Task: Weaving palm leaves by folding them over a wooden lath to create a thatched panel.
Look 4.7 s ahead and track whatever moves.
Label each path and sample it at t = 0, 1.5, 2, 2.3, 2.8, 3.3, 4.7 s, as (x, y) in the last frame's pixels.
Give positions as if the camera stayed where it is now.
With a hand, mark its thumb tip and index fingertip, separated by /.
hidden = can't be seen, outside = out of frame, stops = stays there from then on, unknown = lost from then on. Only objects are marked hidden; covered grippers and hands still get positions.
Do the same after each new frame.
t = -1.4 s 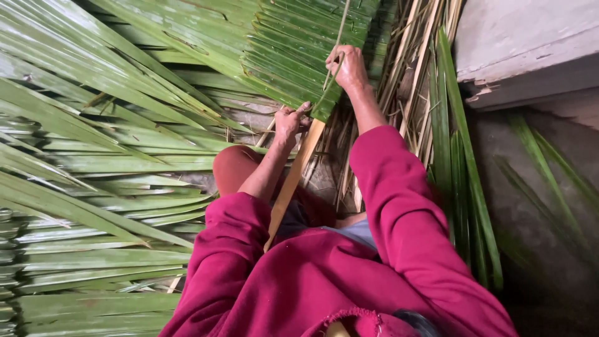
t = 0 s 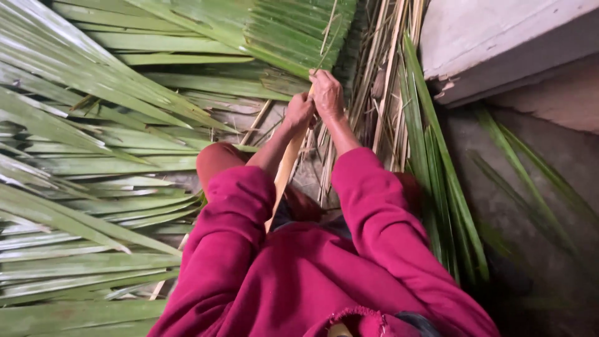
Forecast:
wooden lath with folded palm leaf panel: (310, 90) (314, 62) stops
thin green binding strip: (331, 28) (306, 9) (318, 22) (325, 28) (306, 36) (302, 75) (262, 38)
left hand: (313, 97)/(317, 106) (303, 67)/(310, 42) (291, 69)/(310, 39) (291, 69)/(310, 41) (307, 69)/(308, 40) (305, 65)/(311, 39) (297, 67)/(311, 40)
right hand: (310, 78)/(308, 75) (299, 58)/(302, 53) (310, 67)/(308, 63) (316, 54)/(313, 54) (293, 68)/(291, 73) (292, 73)/(287, 66) (279, 83)/(272, 83)

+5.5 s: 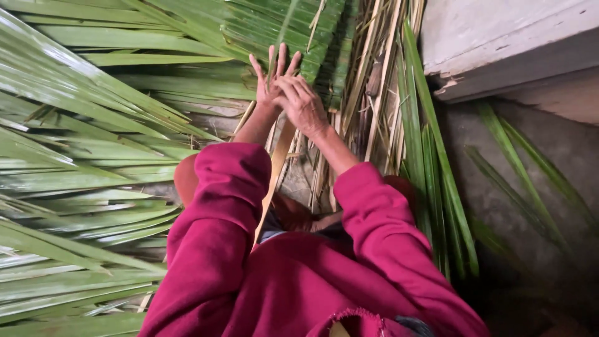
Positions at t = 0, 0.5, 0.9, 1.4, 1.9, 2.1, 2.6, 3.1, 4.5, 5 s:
thin green binding strip: (284, 33) (300, 50) (268, 97) (213, 142) (263, 106) (243, 112) (188, 127) (188, 127) (216, 106) (215, 100)
left hand: (294, 77)/(298, 51) (292, 80)/(299, 51) (283, 81)/(299, 48) (276, 76)/(297, 50) (282, 77)/(298, 48) (286, 73)/(298, 46) (298, 38)/(309, 22) (274, 30)/(269, 34) (282, 31)/(281, 32) (283, 37)/(280, 34)
right hand: (274, 96)/(274, 83) (275, 90)/(274, 97) (254, 110)/(254, 110) (251, 121)/(245, 119) (253, 110)/(251, 109) (256, 113)/(258, 88) (322, 42)/(327, 29) (321, 39)/(320, 32) (315, 45)/(316, 38) (315, 47)/(317, 41)

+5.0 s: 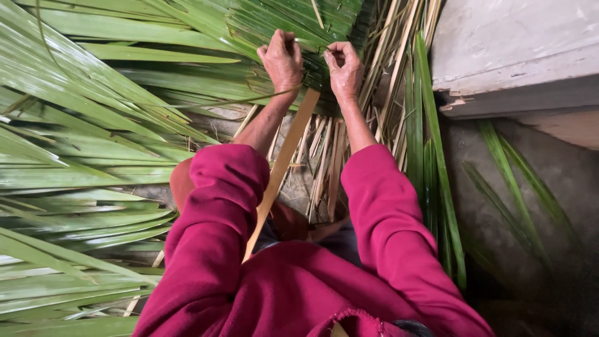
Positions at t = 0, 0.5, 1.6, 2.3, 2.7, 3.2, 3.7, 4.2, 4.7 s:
thin green binding strip: (220, 103) (222, 106) (221, 108) (224, 103) (225, 102) (224, 96) (229, 97) (229, 92) (227, 121)
left hand: (294, 41)/(292, 38) (297, 50)/(298, 50) (309, 42)/(308, 45) (303, 53)/(307, 53) (302, 48)/(303, 49) (311, 72)/(310, 65) (314, 60)/(311, 59) (307, 54)/(309, 54) (319, 53)/(318, 51)

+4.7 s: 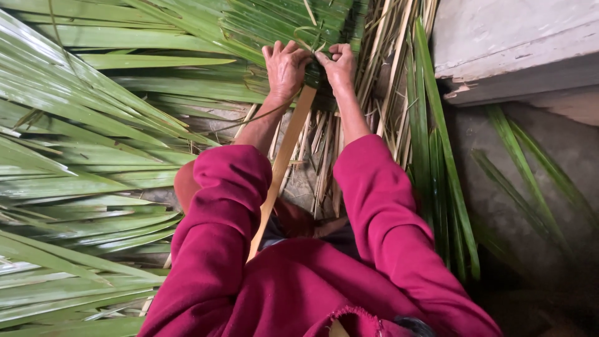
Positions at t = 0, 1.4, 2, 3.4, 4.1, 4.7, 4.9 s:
thin green binding strip: (225, 127) (222, 111) (251, 61) (242, 130) (242, 85) (225, 96) (233, 120)
left hand: (311, 57)/(309, 55) (300, 75)/(312, 52) (296, 72)/(309, 51) (288, 77)/(307, 50) (287, 75)/(305, 52) (285, 82)/(303, 58) (286, 85)/(305, 60)
right hand: (318, 55)/(332, 52) (296, 93)/(300, 70) (298, 109)/(295, 108) (294, 140)/(292, 140) (297, 151)/(291, 147) stops

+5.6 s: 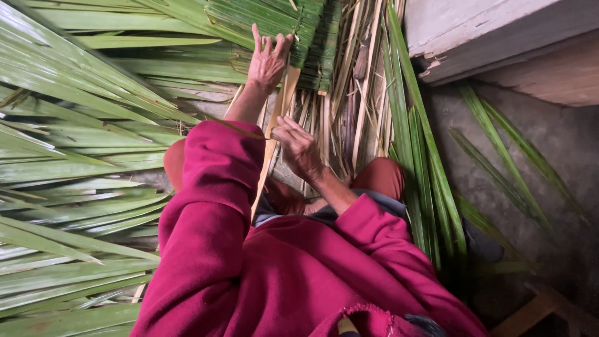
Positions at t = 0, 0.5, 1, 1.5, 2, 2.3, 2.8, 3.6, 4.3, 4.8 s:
wooden lath with folded palm leaf panel: (294, 69) (294, 69) (294, 69) (294, 69) (291, 68) (287, 68) (281, 70) stops
thin green binding strip: (220, 122) (214, 127) (210, 53) hidden hidden hidden hidden hidden hidden hidden
broad green palm leaflets: (416, 136) (416, 136) (416, 136) (416, 136) (402, 139) (398, 144) (404, 138) (367, 159) (363, 151) (358, 153)
left hand: (281, 51)/(289, 33) (282, 47)/(289, 29) (276, 77)/(278, 46) (271, 109)/(267, 99) (288, 124)/(290, 119) (287, 126)/(288, 121) (292, 128)/(294, 124) (336, 120)/(328, 110) (347, 105)/(337, 93) (349, 106)/(341, 101)
right hand: (279, 136)/(276, 135) (273, 135)/(270, 134) (284, 113)/(285, 104) (374, 93)/(385, 84) (401, 139)/(424, 137) (393, 144)/(407, 146) (397, 140)/(414, 131) (368, 125)/(382, 115) (357, 125)/(363, 112) (344, 133)/(365, 107)

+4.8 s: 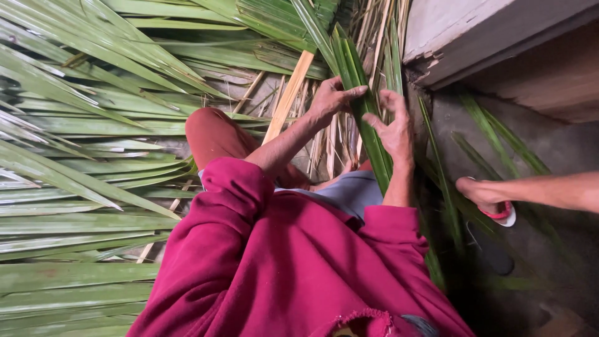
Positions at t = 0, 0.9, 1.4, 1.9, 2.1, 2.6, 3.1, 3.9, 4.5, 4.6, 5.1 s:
wooden lath with folded palm leaf panel: (307, 54) (313, 45) (315, 39) (320, 42) (320, 42) (318, 42) (320, 41) (313, 38) (320, 41) (321, 41) (316, 49)
broad green palm leaflets: (371, 131) (385, 133) (381, 130) (422, 136) (418, 148) (438, 153) (436, 163) (441, 146) (448, 148) (449, 150) (430, 160)
narrow dark green palm leaflet: hidden (388, 139) (385, 134) (395, 124) stops
left hand: (367, 90)/(360, 86) (302, 104)/(290, 104) (301, 105)/(287, 104) (268, 96)/(267, 99) (274, 98)/(274, 104) (295, 111)/(293, 111) (296, 111)/(292, 112) (295, 107)/(291, 111) (299, 107)/(294, 109) (301, 109)/(296, 110) (292, 116)/(286, 119)
right hand: (359, 116)/(383, 92) (374, 118)/(391, 99) (366, 122)/(379, 102) (402, 120)/(413, 102) (401, 129)/(415, 111) (407, 119)/(423, 94) (398, 127)/(408, 104) (408, 117)/(418, 95) (406, 116)/(414, 92) (402, 118)/(410, 94) (377, 119)/(385, 97)

